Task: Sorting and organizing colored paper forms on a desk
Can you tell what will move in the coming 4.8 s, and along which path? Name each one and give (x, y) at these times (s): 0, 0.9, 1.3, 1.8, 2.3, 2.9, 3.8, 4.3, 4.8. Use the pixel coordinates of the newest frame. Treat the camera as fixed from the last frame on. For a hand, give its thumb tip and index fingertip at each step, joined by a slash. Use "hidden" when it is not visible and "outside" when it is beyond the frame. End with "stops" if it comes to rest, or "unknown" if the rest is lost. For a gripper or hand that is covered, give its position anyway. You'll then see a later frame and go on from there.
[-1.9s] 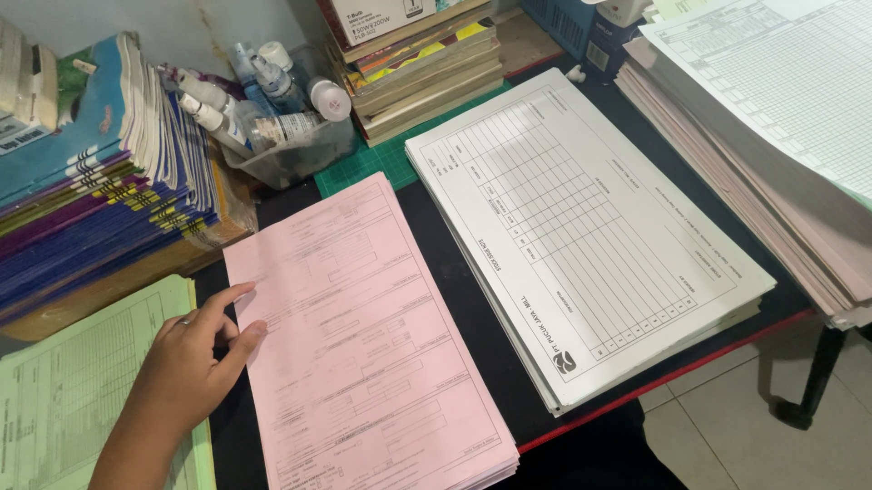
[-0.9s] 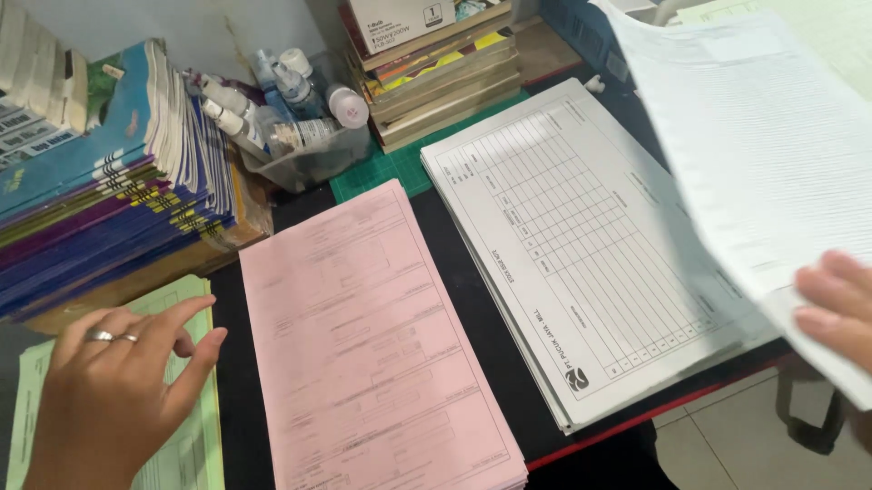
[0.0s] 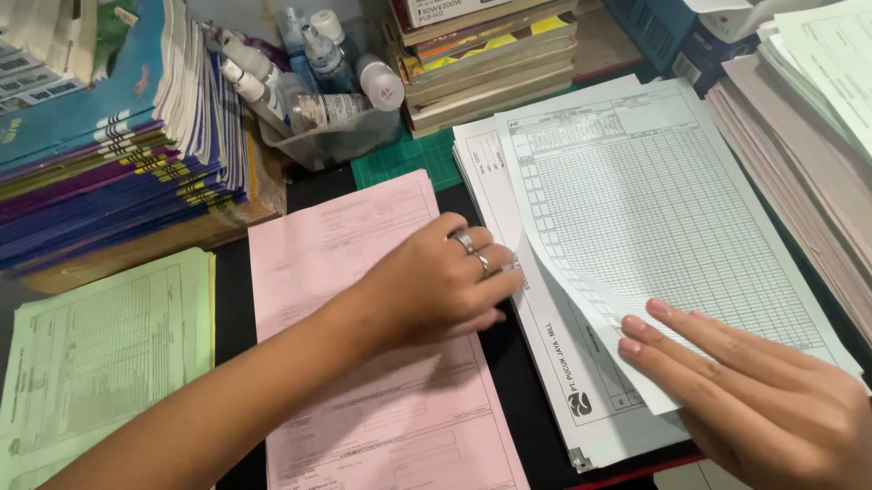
pale blue grid form: (668, 245) (641, 267) (636, 269) (657, 267) (664, 275) (672, 277) (691, 300) (363, 267) (363, 267)
green form with lined tables: (842, 65) (842, 65) (842, 65) (842, 65) (842, 65) (842, 65) (842, 65) outside outside
left hand: (494, 312)/(493, 282) (471, 268)/(504, 138) (483, 246)/(536, 109) (474, 249)/(549, 102) (483, 229)/(547, 98) (482, 236)/(550, 101) (505, 301)/(566, 206) (516, 311)/(578, 217) (560, 344)/(643, 188)
right hand: (676, 382)/(629, 345) (643, 451)/(611, 409) (724, 451)/(773, 308) (708, 427)/(773, 321) (778, 414)/(797, 327) (798, 394)/(803, 330) (817, 402)/(833, 356) unknown

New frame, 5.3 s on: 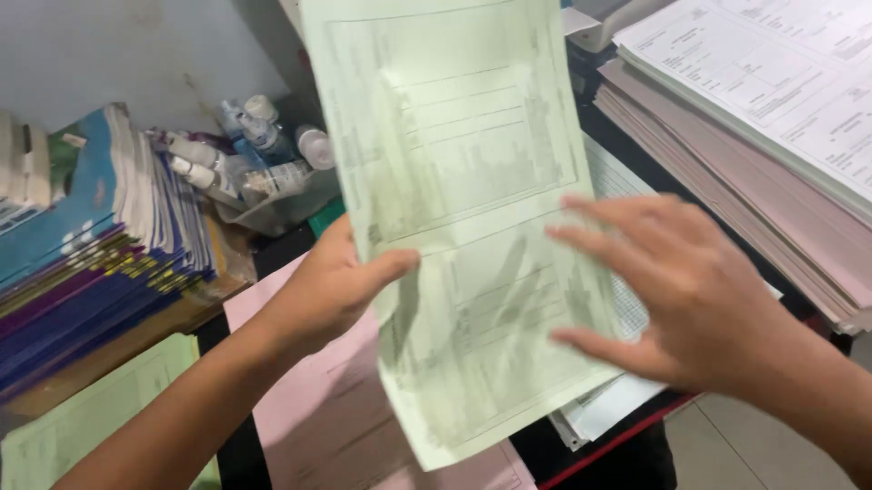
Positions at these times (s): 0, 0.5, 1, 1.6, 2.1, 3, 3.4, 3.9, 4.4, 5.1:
green form with lined tables: (470, 231) outside outside outside outside outside outside outside outside outside
left hand: (413, 251)/(429, 209) outside outside outside outside outside outside outside outside (222, 447)/(225, 399)
right hand: (549, 371)/(535, 260) (259, 411)/(237, 417) (144, 466)/(125, 478) (190, 462)/(183, 449) outside outside outside outside outside/(219, 486) (395, 319)/(405, 310)

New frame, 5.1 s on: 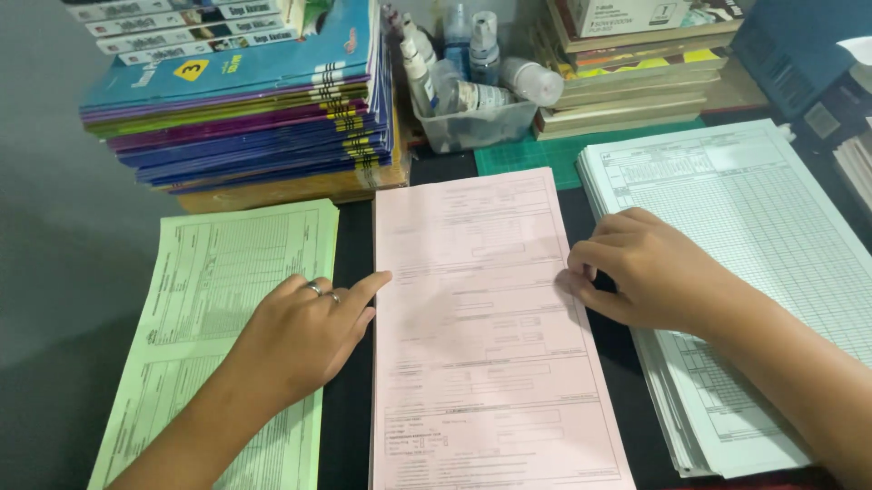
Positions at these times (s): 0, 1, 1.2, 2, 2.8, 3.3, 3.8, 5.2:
white four-panel form: hidden hidden hidden outside outside hidden hidden (846, 274)
left hand: (366, 318)/(384, 279) (383, 320)/(408, 276) (382, 316)/(406, 275) (391, 337)/(394, 305) (551, 299)/(571, 261) (554, 294)/(573, 260) (593, 266)/(625, 222) (625, 267)/(645, 127)
right hand: (566, 279)/(578, 275) (570, 281)/(554, 265) (579, 284)/(564, 265) outside outside unknown

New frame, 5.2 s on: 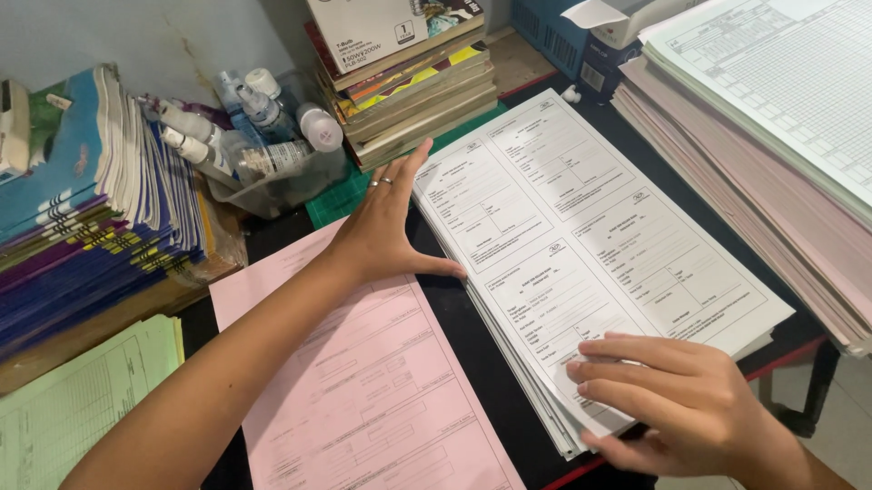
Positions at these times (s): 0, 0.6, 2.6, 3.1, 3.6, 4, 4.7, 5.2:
pale blue grid form: (804, 84) (804, 84) hidden hidden (773, 127) (604, 213) (583, 249) (578, 250)
left hand: (461, 275)/(428, 140) (461, 280)/(427, 144) (457, 295)/(444, 152) (461, 286)/(434, 150) (463, 270)/(433, 147) (469, 265)/(425, 163) (468, 267)/(406, 128) (465, 267)/(412, 132)
right hand: (586, 423)/(591, 391) (686, 362)/(722, 271) unknown

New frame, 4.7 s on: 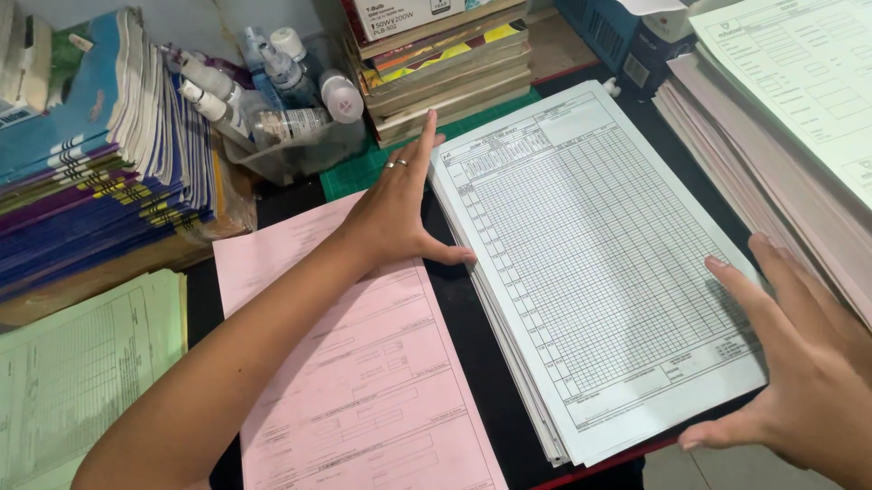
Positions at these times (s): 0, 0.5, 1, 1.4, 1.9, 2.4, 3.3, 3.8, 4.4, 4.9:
green form with boxes: (815, 88) (815, 88) (815, 88) (815, 88) (815, 88) (815, 88) (815, 88) (815, 88) (783, 208) (288, 373)
left hand: (476, 261)/(429, 112) (473, 261)/(435, 116) (531, 155)/(493, 102) (527, 151)/(487, 141) (417, 217)/(417, 140) (208, 448)/(201, 370) outside/(241, 452) (250, 409)/(256, 363) (561, 321)/(562, 272) (194, 460)/(264, 393)
right hand: (682, 450)/(710, 263) (667, 444)/(697, 271) (702, 411)/(761, 267) (689, 402)/(743, 280) (691, 414)/(740, 280) (662, 431)/(702, 288) outside/(441, 427) unknown

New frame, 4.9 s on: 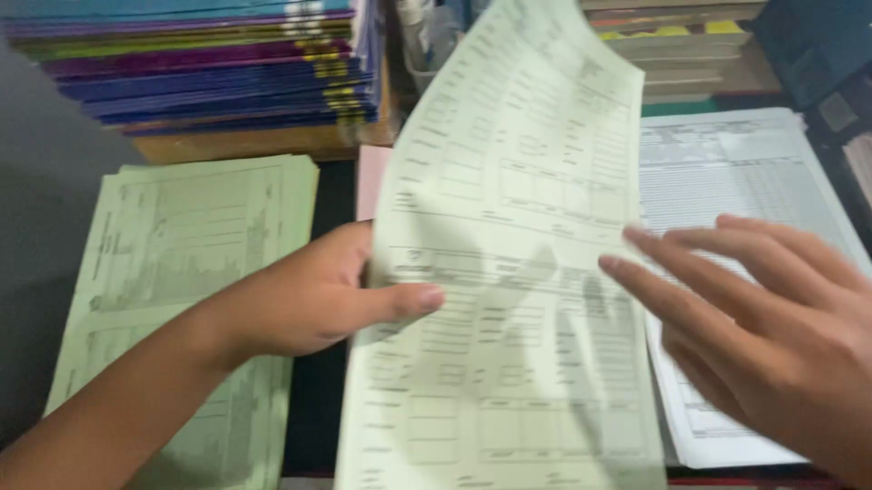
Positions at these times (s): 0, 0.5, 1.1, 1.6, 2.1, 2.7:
green form with boxes: (504, 259) (144, 339) (131, 289) (176, 294) (210, 291) (220, 289)
left hand: (437, 297)/(477, 268) (45, 417)/(91, 351) outside/(40, 328) outside/(68, 290) (73, 241)/(96, 197) (97, 225)/(113, 189)
right hand: (635, 348)/(602, 276) (295, 243)/(231, 256) (290, 212)/(237, 215) (326, 211)/(265, 208) (342, 216)/(361, 216) (345, 161)/(356, 156)

